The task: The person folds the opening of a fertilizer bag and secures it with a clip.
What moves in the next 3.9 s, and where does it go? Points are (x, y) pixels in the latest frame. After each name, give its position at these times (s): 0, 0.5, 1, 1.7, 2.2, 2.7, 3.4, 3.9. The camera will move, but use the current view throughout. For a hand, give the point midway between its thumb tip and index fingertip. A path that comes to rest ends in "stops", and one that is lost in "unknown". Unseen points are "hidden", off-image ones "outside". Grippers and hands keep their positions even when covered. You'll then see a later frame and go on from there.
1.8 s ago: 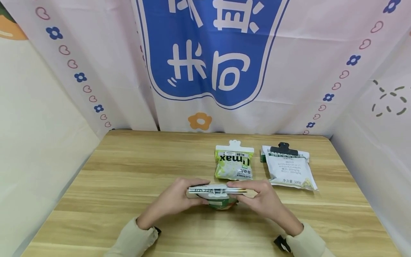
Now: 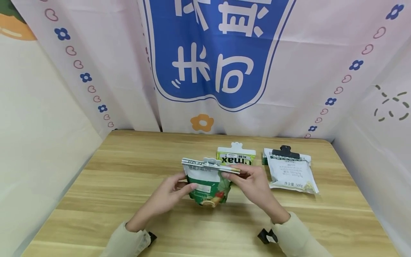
green fertilizer bag: (207, 185) (197, 179) (185, 173) (179, 167) (179, 166) (179, 165) (180, 165) hidden
white piano-pattern clip: (211, 165) (200, 154) (187, 148) (182, 145) (182, 145) (182, 146) (183, 147) hidden
left hand: (192, 180) (182, 173) (170, 168) (164, 160) stops
right hand: (218, 173) (208, 165) (194, 155) (191, 148) stops

